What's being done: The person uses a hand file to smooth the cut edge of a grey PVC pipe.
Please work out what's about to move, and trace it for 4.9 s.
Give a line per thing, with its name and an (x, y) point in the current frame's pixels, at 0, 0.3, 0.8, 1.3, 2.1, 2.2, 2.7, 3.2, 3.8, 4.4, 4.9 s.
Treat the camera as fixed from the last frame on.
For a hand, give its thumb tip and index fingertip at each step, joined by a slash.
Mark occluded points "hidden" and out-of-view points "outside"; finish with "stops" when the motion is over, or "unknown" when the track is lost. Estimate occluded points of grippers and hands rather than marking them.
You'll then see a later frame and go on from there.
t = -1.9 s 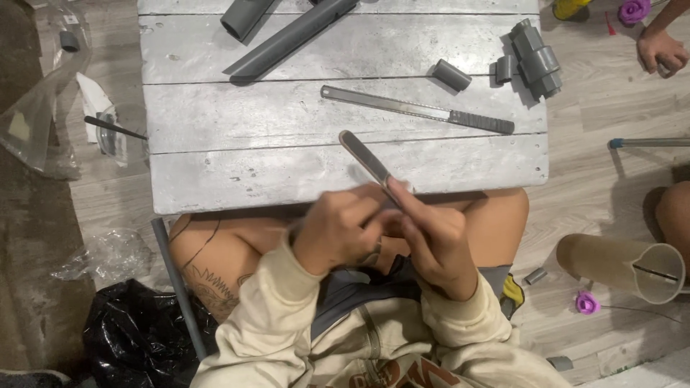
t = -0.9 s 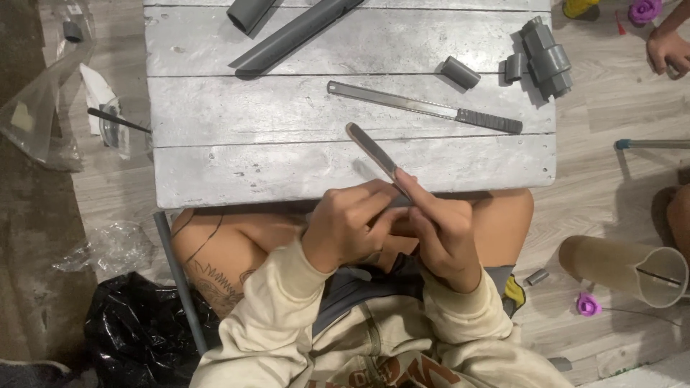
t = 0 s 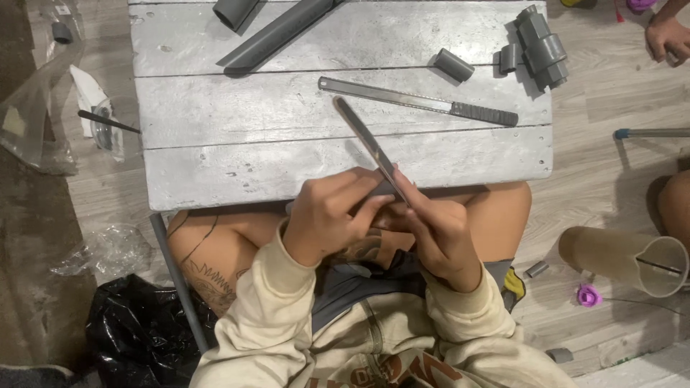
flat dark hand file: (372, 148) (373, 150) (371, 155) (361, 149) (401, 159) (401, 156) (383, 173) (374, 174) (370, 186) (356, 193) (362, 192)
short grey PVC pipe: (375, 191) (378, 193) (350, 181) (357, 187) (348, 190) (349, 189) (342, 184) (356, 199) (338, 202) (355, 216) (341, 214)
left hand: (385, 190)/(385, 175) (391, 195)/(388, 187) (369, 181)/(366, 156) (377, 188)/(379, 156) (372, 190)/(375, 158) (373, 190)/(377, 155) (360, 182)/(370, 163) (376, 200)/(377, 195) (362, 198)/(369, 189) (378, 217)/(385, 204) (374, 213)/(388, 197)
right hand: (414, 207)/(400, 170) (410, 209)/(397, 173) (412, 205)/(402, 172) (409, 195)/(384, 163) (426, 193)/(420, 167) (422, 196)/(415, 157) (409, 196)/(398, 168) (402, 200)/(391, 172) (397, 213)/(383, 183) (395, 215)/(378, 189) (396, 215)/(381, 189)

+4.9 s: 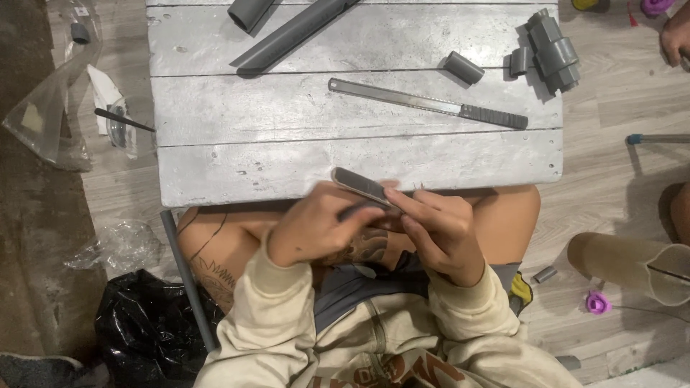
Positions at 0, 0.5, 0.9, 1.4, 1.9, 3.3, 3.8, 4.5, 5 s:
flat dark hand file: (370, 191) (374, 192) (425, 167) (383, 169) (392, 181) (395, 173) (394, 174) (395, 163) (395, 160)
short grey PVC pipe: (348, 212) (348, 209) (346, 201) (343, 177) (334, 198) (329, 165) (331, 162) stops
left hand: (381, 212)/(396, 196) (378, 206)/(393, 184) (371, 203)/(385, 177) (359, 175)/(351, 156) (377, 185)/(372, 165) (380, 170)/(378, 144) (384, 164)/(379, 142) (386, 163)/(385, 141) (387, 164)/(385, 142)
right hand: (404, 214)/(389, 188) (408, 217)/(393, 192) (445, 200)/(432, 165) (408, 205)/(396, 167) (407, 213)/(402, 177) (406, 214)/(408, 171) (399, 212)/(398, 170) (400, 206)/(401, 164) (403, 197)/(404, 156)

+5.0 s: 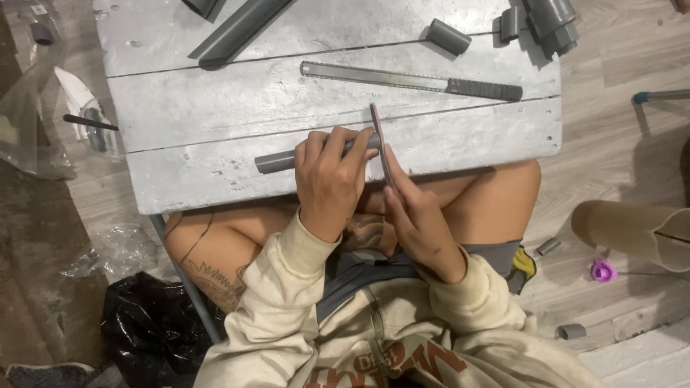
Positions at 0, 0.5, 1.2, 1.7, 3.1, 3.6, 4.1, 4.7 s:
flat dark hand file: (382, 145) (378, 134) (377, 128) (375, 128) (376, 126) (368, 131) (373, 132) outside
short grey PVC pipe: (318, 153) (319, 156) (317, 155) (317, 154) (321, 157) (314, 161) (315, 158) outside
left hand: (373, 150)/(369, 127) (374, 152)/(370, 131) (374, 148)/(369, 128) (371, 147)/(368, 127) (370, 150)/(371, 130) (367, 155)/(366, 133) (367, 150)/(365, 132) outside
right hand: (393, 184)/(391, 140) (388, 176)/(387, 131) (385, 179)/(382, 140) (382, 182)/(380, 139) (387, 168)/(382, 129) (381, 172)/(376, 131) (386, 177)/(378, 133) outside

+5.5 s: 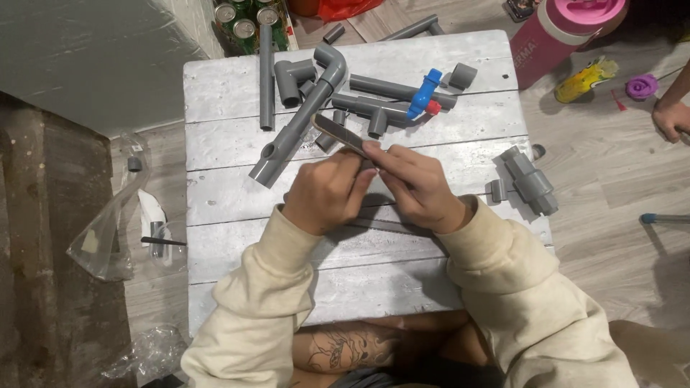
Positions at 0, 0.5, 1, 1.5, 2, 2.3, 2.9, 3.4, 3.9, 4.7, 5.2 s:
flat dark hand file: (347, 137) (349, 143) (348, 145) (353, 141) (373, 136) (355, 143) (351, 132) (392, 126) (396, 127) (392, 135) (361, 152)
short grey PVC pipe: (359, 165) (342, 165) (343, 164) (370, 175) (361, 167) (357, 176) (347, 161) (345, 157) (351, 162) (353, 163) (333, 166)
left hand: (371, 169)/(363, 160) (361, 157)/(358, 146) (360, 158)/(359, 140) (384, 177)/(374, 174) (375, 168)/(370, 139) (377, 175)/(372, 162) (365, 158)/(360, 152) (367, 151)/(363, 135) (369, 154)/(370, 146) (370, 159)/(369, 140) (361, 155)/(364, 137)
right hand: (383, 175)/(367, 143) (386, 178)/(368, 150) (401, 180)/(378, 151) (406, 177)/(383, 148) (393, 166)/(385, 127) (386, 172)/(373, 142) (392, 172)/(376, 139) (403, 152)/(391, 133) (403, 149)/(396, 124) (400, 156)/(392, 131) (385, 168)/(366, 143)

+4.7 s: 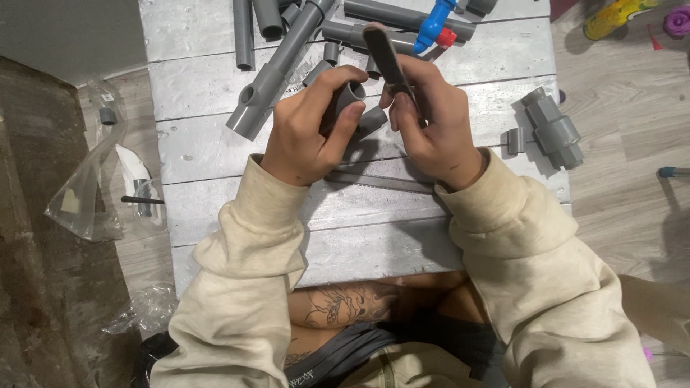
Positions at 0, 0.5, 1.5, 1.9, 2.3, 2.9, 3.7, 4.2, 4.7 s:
flat dark hand file: (389, 68) (351, 90) (345, 89) (342, 83) (335, 79) (340, 82) (343, 82) (349, 78) (350, 85)
short grey PVC pipe: (341, 106) (317, 110) (319, 114) (322, 113) (305, 106) (328, 115) (334, 115) (329, 106) (332, 110)
left hand: (361, 99)/(360, 75) (350, 94)/(354, 69) (353, 102)/(357, 85) (355, 106)/(344, 100) (341, 87)/(347, 67) (359, 110)/(364, 95) (363, 112)/(371, 77) (357, 94)/(360, 60) (360, 101)/(366, 70)
right hand: (399, 94)/(389, 61) (381, 111)/(356, 78) (379, 115)/(352, 83) (374, 116)/(351, 78) (376, 113)/(347, 76) (378, 113)/(345, 73) (380, 115)/(348, 74) (379, 119)/(352, 70) (382, 120)/(350, 75)

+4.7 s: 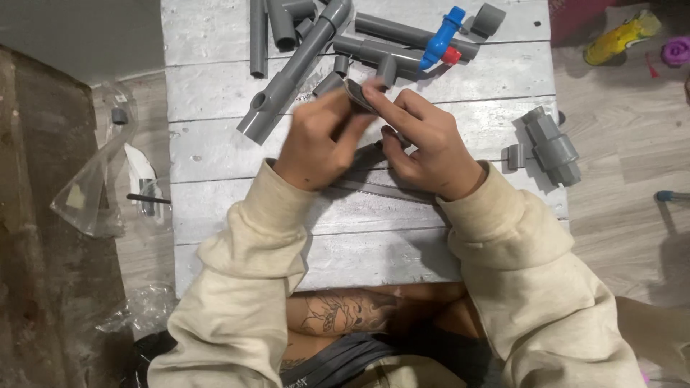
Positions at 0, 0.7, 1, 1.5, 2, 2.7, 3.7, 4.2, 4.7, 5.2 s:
short grey PVC pipe: (345, 121) (338, 125) (335, 124) (330, 116) (328, 118) (354, 136) (328, 114) (327, 109) (326, 113) (331, 115)
left hand: (371, 113)/(379, 85) (366, 116)/(372, 93) (362, 118)/(374, 90) (364, 109)/(371, 83) (359, 110)/(370, 80) (381, 133)/(381, 114) (355, 101)/(365, 74) (356, 94)/(371, 70) (354, 102)/(368, 75) (363, 108)/(368, 82)
right hand: (390, 132)/(365, 89) (388, 129)/(367, 84) (389, 133)/(366, 90) (390, 137)/(366, 88) (392, 138)/(365, 90) (388, 131)/(361, 88) (381, 135)/(359, 83) (397, 117)/(364, 77) (396, 122)/(362, 79) (398, 123)/(363, 79)

